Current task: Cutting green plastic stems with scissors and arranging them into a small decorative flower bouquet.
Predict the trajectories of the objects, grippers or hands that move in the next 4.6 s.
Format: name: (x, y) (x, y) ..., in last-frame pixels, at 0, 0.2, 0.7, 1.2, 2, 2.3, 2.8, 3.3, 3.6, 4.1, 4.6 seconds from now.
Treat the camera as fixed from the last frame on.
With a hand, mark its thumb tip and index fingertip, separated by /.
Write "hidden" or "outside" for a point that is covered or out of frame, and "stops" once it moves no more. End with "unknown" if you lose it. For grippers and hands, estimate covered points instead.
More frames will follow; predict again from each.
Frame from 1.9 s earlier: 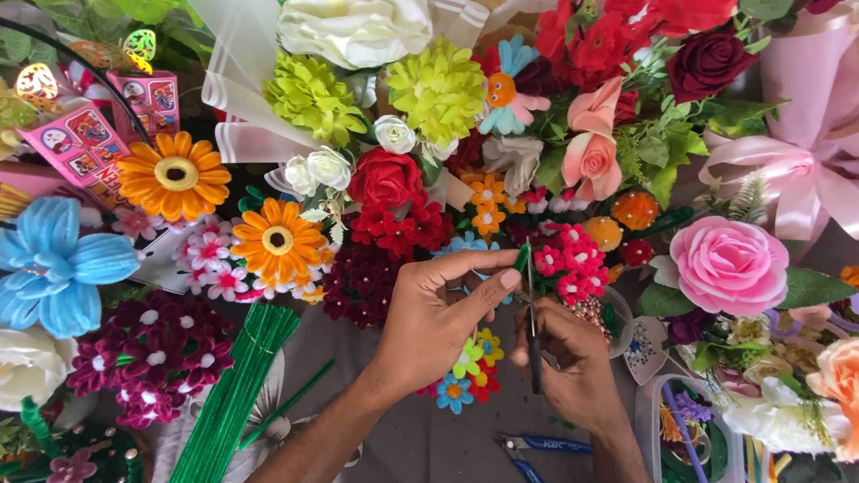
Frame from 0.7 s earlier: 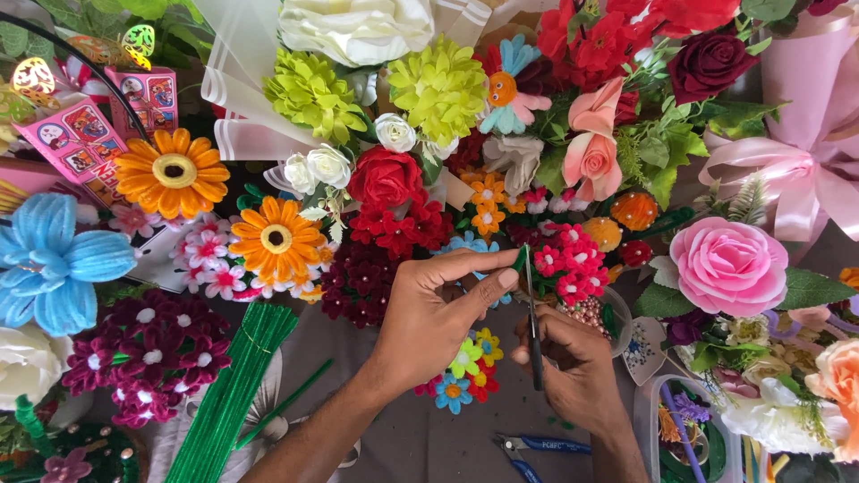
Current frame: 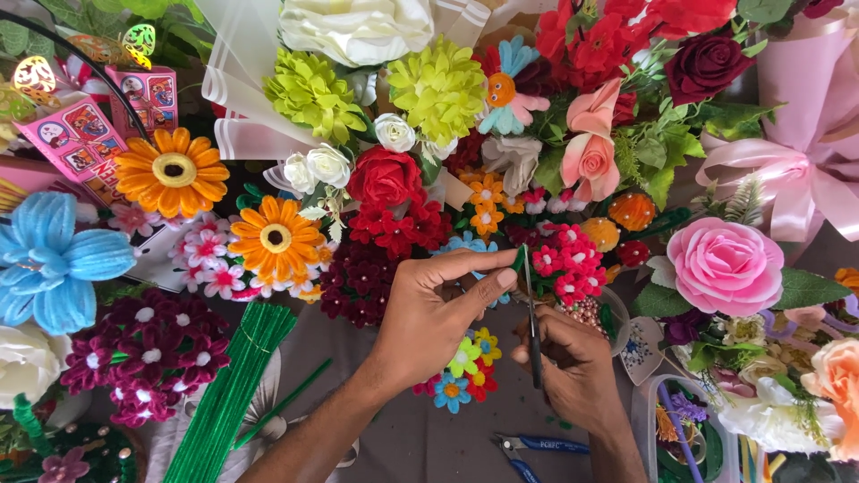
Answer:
right hand: (511, 350)/(519, 357) (510, 349)/(521, 358) (512, 352)/(527, 366) (517, 353)/(524, 364) (511, 352)/(530, 361) (507, 347)/(541, 361) (506, 347)/(531, 360) (507, 346)/(534, 363) (507, 344)/(535, 363) (508, 347)/(538, 365) (513, 352)/(525, 365)

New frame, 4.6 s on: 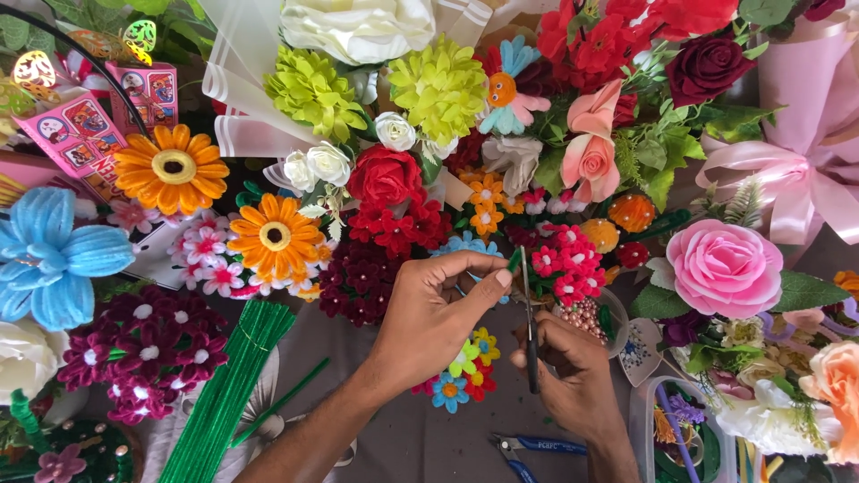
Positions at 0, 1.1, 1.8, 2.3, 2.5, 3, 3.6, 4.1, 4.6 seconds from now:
short green pipe-cleaner piece: (514, 262) (506, 258) (503, 258) (502, 257) (501, 257) (495, 256) (501, 260) stops

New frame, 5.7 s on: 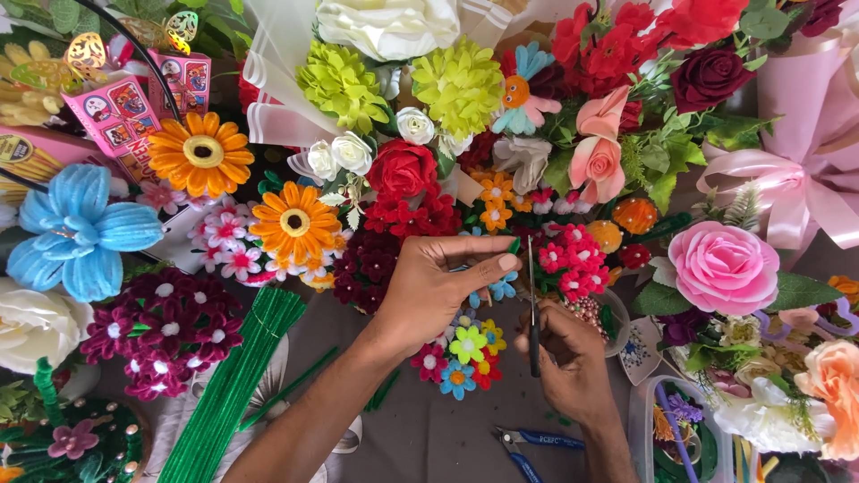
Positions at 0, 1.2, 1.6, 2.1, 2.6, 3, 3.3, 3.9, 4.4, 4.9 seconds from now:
black-handled scissors: (533, 311) (527, 311) (527, 309) (530, 305) (552, 299) (534, 405) (524, 395) stops
short green pipe-cleaner piece: (515, 247) (518, 248) (517, 248) (519, 247) (512, 240) (487, 247) (426, 349) (446, 469) (453, 457) (447, 438)
left hand: (506, 268)/(512, 241) (507, 267)/(513, 242) (507, 266)/(513, 244) (508, 265)/(514, 245) (500, 265)/(505, 232) (470, 289)/(480, 241) (405, 400)/(415, 344) outside/(444, 442) (441, 479)/outside (391, 430)/(388, 423)
right hand: (516, 334)/(527, 352) (512, 339)/(523, 352) (513, 336)/(518, 349) (513, 334)/(538, 353) (541, 329)/(576, 354) (531, 436)/(557, 457) (521, 431)/(546, 437) (447, 470)/(435, 468) (460, 459)/(453, 460) (425, 455)/(429, 472)

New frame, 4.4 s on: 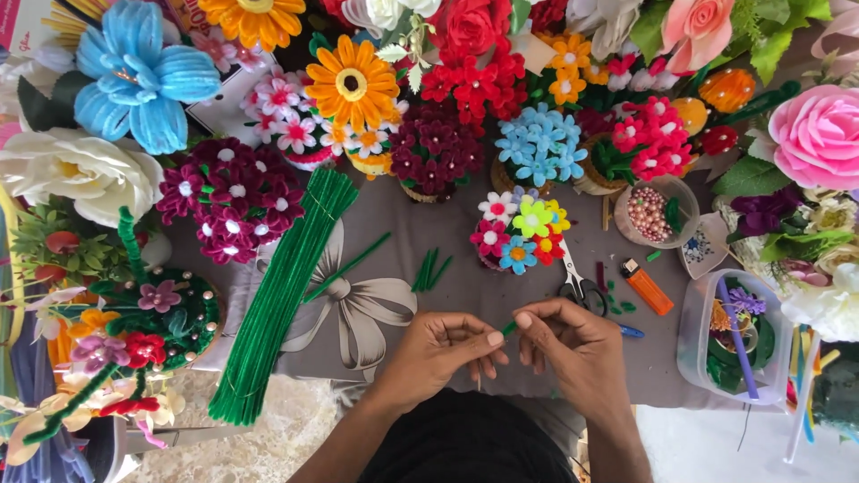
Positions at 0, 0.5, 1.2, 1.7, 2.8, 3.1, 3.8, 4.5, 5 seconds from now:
short green pipe-cleaner piece: (509, 327) (502, 312) (459, 281) (459, 281) (459, 281) (459, 281) (459, 281) (459, 281) hidden
short green pipe-cleaner piece: (423, 270) (423, 270) (413, 267) (475, 318) (559, 310) (552, 310) (554, 309) (559, 308) (578, 296)
left hand: (501, 339)/(505, 347) (450, 299)/(445, 295) (418, 269)/(418, 265) (472, 322)/(478, 331) (536, 327)/(538, 340) (528, 320)/(531, 333) (533, 322)/(540, 332) (538, 322)/(544, 328) (513, 282)/(478, 226)
right hand: (523, 318)/(514, 321) (485, 319)/(488, 335) (448, 305)/(456, 317) (486, 311)/(477, 305) (549, 324)/(542, 324) (547, 318)/(548, 315) (547, 321)/(544, 315) (550, 322)/(544, 307) (573, 304)/(568, 294)

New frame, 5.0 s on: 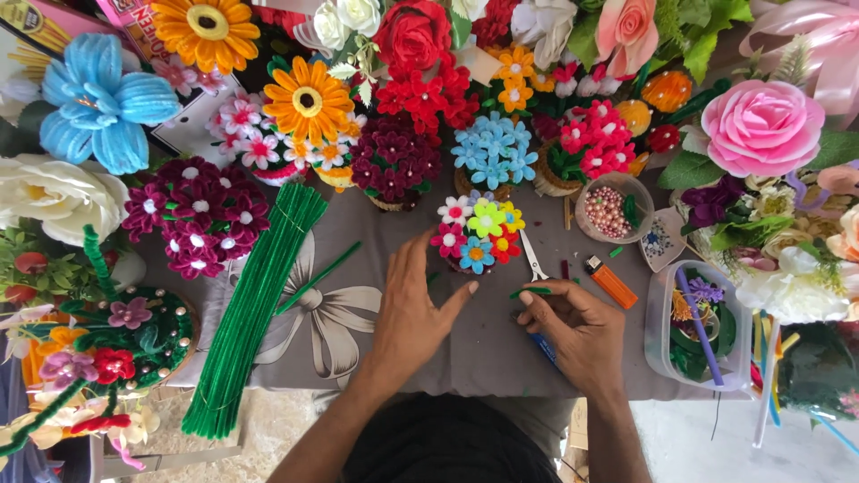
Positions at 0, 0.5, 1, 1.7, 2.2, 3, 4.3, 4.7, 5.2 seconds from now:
short green pipe-cleaner piece: (533, 291) (531, 287) (546, 285) (545, 244) hidden hidden hidden hidden hidden
small pot of multicolored flowers: (476, 235) (480, 235) (495, 241) (528, 206) (515, 208) (511, 209) stops
left hand: (473, 282)/(438, 230) (479, 276)/(465, 217) (501, 297)/(481, 232) (515, 267)/(508, 191) (500, 268)/(497, 195) (498, 271)/(495, 200) stops
right hand: (528, 298)/(524, 289) (525, 291)/(522, 285) (539, 295)/(536, 286) (541, 253)/(551, 248) (531, 254)/(536, 246) (533, 252)/(523, 241) (527, 249)/(522, 240) (525, 249)/(520, 240) (524, 248)/(517, 235)

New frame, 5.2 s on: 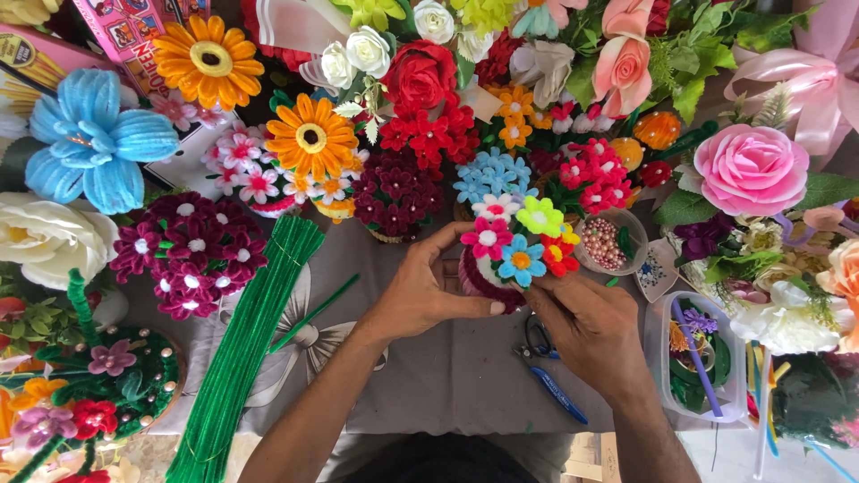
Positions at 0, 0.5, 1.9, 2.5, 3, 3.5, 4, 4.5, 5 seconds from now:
left hand: (498, 313)/(493, 239) (499, 313)/(494, 237) (497, 310)/(491, 234) (497, 308)/(490, 233) (494, 308)/(488, 234) (497, 312)/(485, 234) (509, 299)/(485, 220) stops
right hand: (531, 289)/(524, 277) (534, 291)/(527, 277) (524, 283)/(518, 272) (525, 285)/(517, 276) (528, 288)/(520, 280) (526, 285)/(525, 293) (515, 279)/(524, 296) (521, 266)/(524, 285) (518, 271)/(524, 291)

